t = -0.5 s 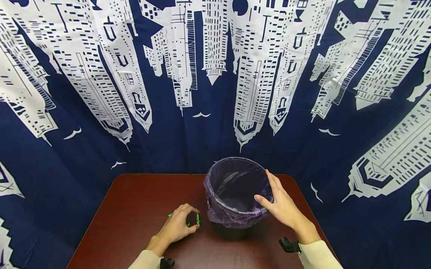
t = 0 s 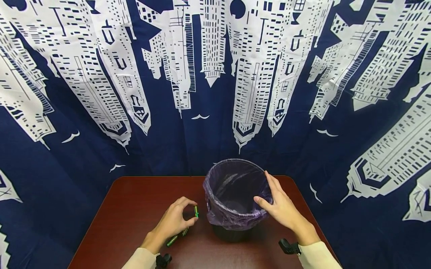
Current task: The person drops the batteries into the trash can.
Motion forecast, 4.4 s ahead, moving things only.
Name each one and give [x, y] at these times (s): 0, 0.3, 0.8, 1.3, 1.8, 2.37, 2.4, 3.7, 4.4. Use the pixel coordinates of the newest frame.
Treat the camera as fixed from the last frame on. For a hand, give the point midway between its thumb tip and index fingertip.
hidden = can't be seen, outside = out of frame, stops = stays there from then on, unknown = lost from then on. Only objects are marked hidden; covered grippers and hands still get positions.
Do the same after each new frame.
green battery: [197, 211] [193, 203] [191, 190] [194, 180] [204, 169] [216, 160] [217, 160] [229, 190] hidden
left hand: [201, 212] [198, 204] [196, 191] [199, 180] [209, 171] [221, 162] [222, 161] [237, 158] [230, 161]

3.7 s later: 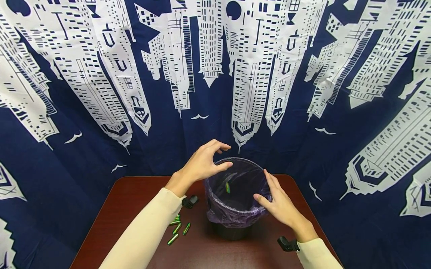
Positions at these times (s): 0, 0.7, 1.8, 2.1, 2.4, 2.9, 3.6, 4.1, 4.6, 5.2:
green battery: [173, 239] [173, 239] [173, 239] [173, 239] [173, 239] [173, 239] [172, 236] [177, 240] [183, 245] [184, 244]
left hand: [235, 157] [229, 160] [200, 180] [193, 188] [186, 204] [180, 226] [179, 240] [181, 241] [190, 246] [190, 246]

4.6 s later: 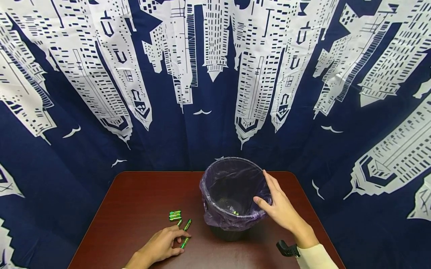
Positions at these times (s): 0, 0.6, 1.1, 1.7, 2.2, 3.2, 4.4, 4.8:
green battery: [185, 243] [185, 242] [186, 242] [189, 227] [187, 202] [205, 159] [225, 156] hidden
left hand: [192, 244] [192, 244] [193, 243] [195, 228] [193, 203] [210, 161] [231, 158] [230, 160]

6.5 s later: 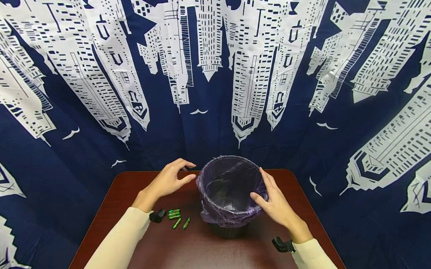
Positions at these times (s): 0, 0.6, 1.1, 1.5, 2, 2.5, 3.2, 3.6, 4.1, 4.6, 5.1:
green battery: [174, 211] [174, 211] [174, 211] [174, 211] [174, 209] [174, 207] [172, 207] [170, 202] [172, 192] [178, 177] [193, 166]
left hand: [200, 172] [186, 193] [178, 204] [176, 208] [177, 209] [177, 209] [175, 208] [173, 204] [174, 194] [179, 179] [195, 168]

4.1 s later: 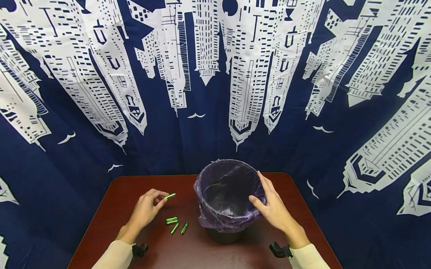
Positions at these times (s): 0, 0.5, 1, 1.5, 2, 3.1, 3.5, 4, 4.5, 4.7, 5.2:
green battery: [170, 196] [175, 181] [191, 170] [211, 157] [222, 156] [222, 212] stops
left hand: [172, 198] [176, 183] [192, 171] [211, 159] [222, 158] [213, 167] [204, 171] [189, 176] [180, 188] [177, 195] [172, 207]

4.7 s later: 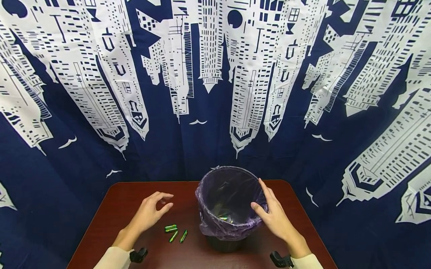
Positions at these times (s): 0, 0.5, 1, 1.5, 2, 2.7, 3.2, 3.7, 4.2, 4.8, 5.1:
green battery: [170, 227] [170, 227] [170, 227] [170, 227] [172, 224] [171, 222] [170, 219] [168, 216] [170, 208] [182, 198] [186, 190]
left hand: [178, 200] [172, 213] [171, 222] [173, 225] [172, 225] [172, 225] [170, 222] [168, 218] [172, 210] [180, 199] [184, 192]

